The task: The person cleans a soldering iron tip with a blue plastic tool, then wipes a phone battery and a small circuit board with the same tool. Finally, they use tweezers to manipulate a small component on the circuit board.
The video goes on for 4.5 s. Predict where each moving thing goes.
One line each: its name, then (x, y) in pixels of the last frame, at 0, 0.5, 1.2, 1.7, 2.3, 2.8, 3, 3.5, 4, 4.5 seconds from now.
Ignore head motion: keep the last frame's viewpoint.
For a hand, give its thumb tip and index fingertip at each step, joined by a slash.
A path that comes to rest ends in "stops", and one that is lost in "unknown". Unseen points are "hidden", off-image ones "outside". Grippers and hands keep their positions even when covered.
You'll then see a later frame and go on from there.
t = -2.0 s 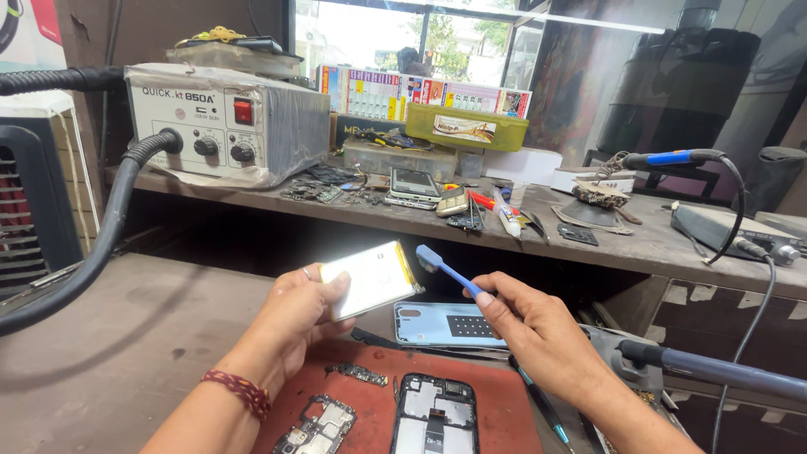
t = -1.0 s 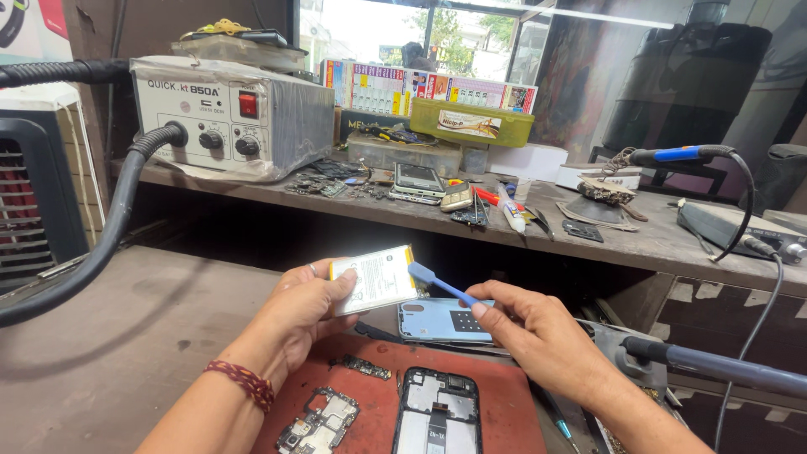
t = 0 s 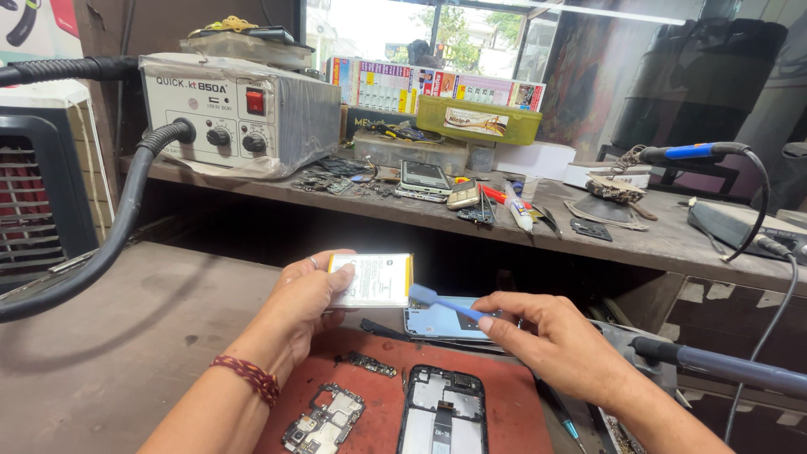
white phone battery with yellow edges: (371, 280) (370, 284) (369, 286) (365, 277) (360, 288) (359, 296) (357, 303) (354, 300) (336, 312) (314, 317)
blue plastic brush: (469, 311) (465, 319) (466, 315) (482, 333) (466, 338) (461, 354) (458, 355) (458, 360) (458, 353) (456, 351)
left hand: (350, 268)/(364, 262) (349, 268)/(362, 261) (349, 269)/(357, 258) (342, 264)/(350, 252) (336, 261)/(348, 251) (341, 265)/(353, 258) (342, 270)/(355, 261) (335, 268)/(347, 260) (325, 270)/(328, 284) (289, 277)/(290, 288)
right hand: (482, 325)/(474, 314) (484, 333)/(471, 318) (481, 326)/(473, 316) (482, 341)/(486, 323) (470, 349)/(467, 324) (464, 368)/(458, 340) (462, 365)/(458, 341) (466, 367)/(464, 349) (465, 361)/(463, 342) (464, 360)/(462, 337)

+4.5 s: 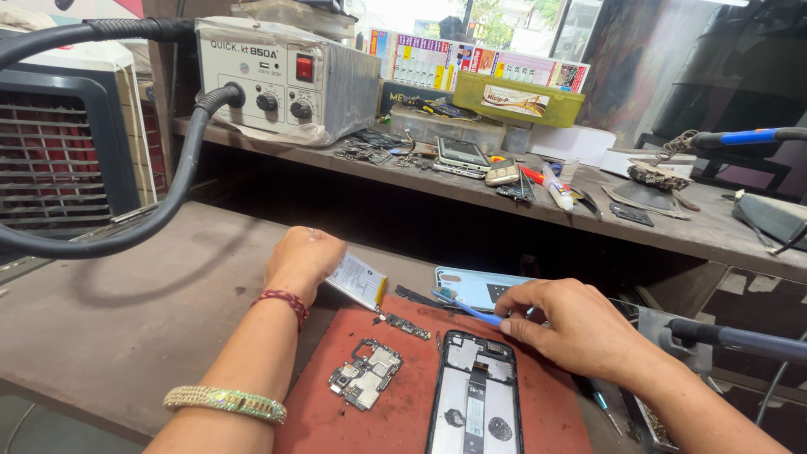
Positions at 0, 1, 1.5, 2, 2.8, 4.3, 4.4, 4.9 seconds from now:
blue plastic brush: (492, 319) (484, 304) (476, 288) (478, 301) (482, 299) (470, 305) stops
small narrow black circuit board: (406, 327) (406, 327) (406, 327) (409, 322) (417, 303) (418, 315) stops
left hand: (330, 241)/(329, 252) (346, 274)/(334, 250) (402, 303)/(407, 297) (389, 325)/(394, 311) (407, 290)/(414, 293) (409, 300)/(415, 303) stops
right hand: (500, 327)/(498, 306) (497, 311)/(489, 291) (487, 287)/(481, 280) (484, 299)/(482, 292) (482, 302)/(486, 295) (467, 305)/(467, 298) stops

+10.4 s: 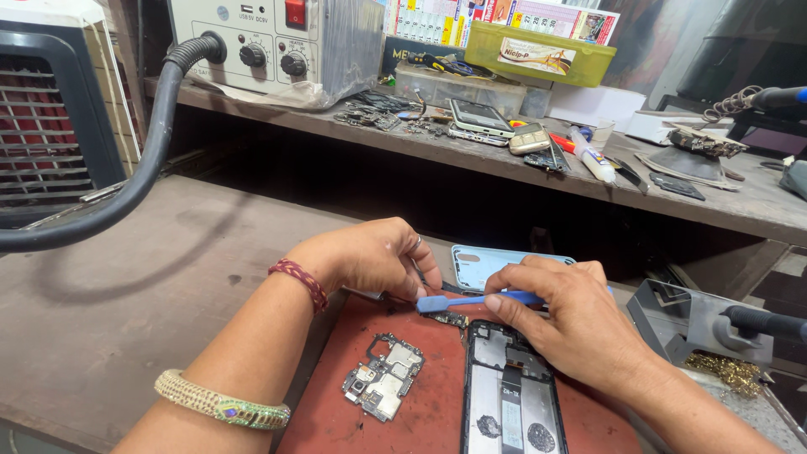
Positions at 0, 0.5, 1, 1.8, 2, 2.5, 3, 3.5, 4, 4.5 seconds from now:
blue plastic brush: (489, 299) (490, 300) (490, 305) (489, 301) (487, 301) (509, 279) (509, 283) (507, 297) (502, 296) (513, 287)
left hand: (422, 303)/(432, 291) (417, 304)/(432, 292) (415, 304)/(432, 285) (411, 307)/(428, 292) (412, 307)/(431, 291) (415, 321)/(424, 300) (427, 292)/(419, 297) (425, 288)/(415, 294) (435, 293)/(426, 300) (428, 312)/(430, 300)
right hand: (484, 305)/(487, 295) (485, 304)/(489, 294) (483, 310)/(485, 298) (485, 307)/(487, 296) (485, 307)/(485, 296) (506, 280)/(511, 272) (505, 284)/(511, 274) (503, 298)/(504, 287) (499, 297)/(500, 285) (513, 285)/(518, 275)

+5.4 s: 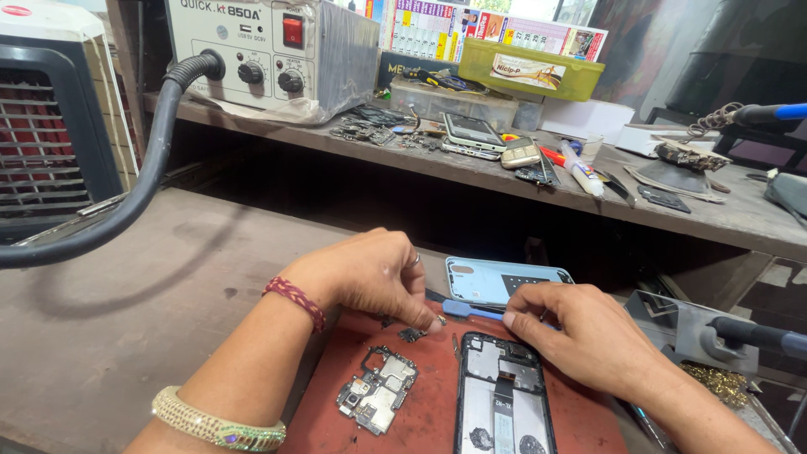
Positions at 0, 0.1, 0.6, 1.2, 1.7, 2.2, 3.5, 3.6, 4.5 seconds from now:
blue plastic brush: (511, 319) (514, 319) (515, 318) (552, 352) stops
black metal tweezers: hidden hidden hidden hidden hidden hidden (497, 266) (475, 259) (450, 283)
left hand: (432, 333)/(402, 317) (443, 313)/(417, 300) (449, 269)/(446, 268) (471, 267)/(456, 266) (479, 275)/(464, 272) (527, 202)/(515, 208) (476, 257)/(477, 254) (471, 260)/(473, 247) (376, 373)/(381, 357)
right hand: (502, 316)/(509, 315) (504, 318)/(511, 318) (521, 301)/(518, 292) (537, 299)/(537, 288) (583, 309)/(580, 296) (599, 217)/(596, 213) (523, 298)/(511, 265) (497, 304)/(491, 278) (445, 325)/(450, 329)

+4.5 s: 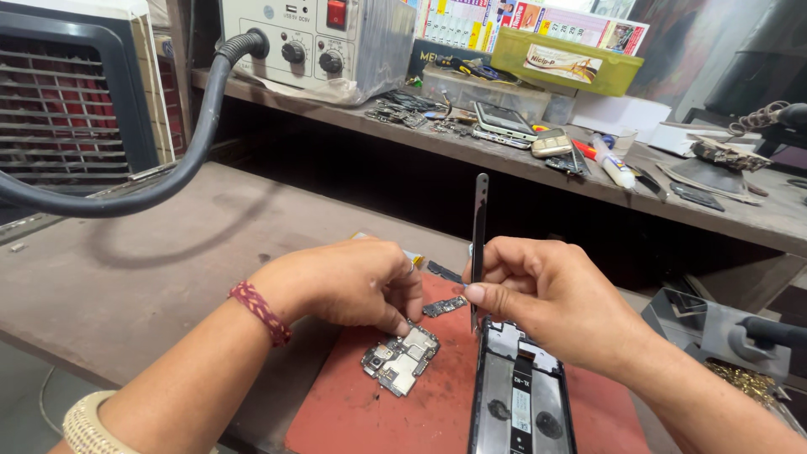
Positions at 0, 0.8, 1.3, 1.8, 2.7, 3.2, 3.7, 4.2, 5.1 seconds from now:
black metal tweezers: (478, 255) (472, 262) (475, 269) (481, 276) (487, 276) (483, 284) (488, 287) (486, 283) (484, 279)
phone motherboard with silver shields: (400, 358) (416, 358) stops
right hand: (471, 294)/(475, 299) (453, 302)/(451, 292) (449, 313)/(454, 295) (442, 312)/(458, 305) (450, 317)/(464, 306) (442, 324)/(453, 311) (443, 324)/(459, 305) (451, 324)/(464, 311) (447, 316)/(457, 300)

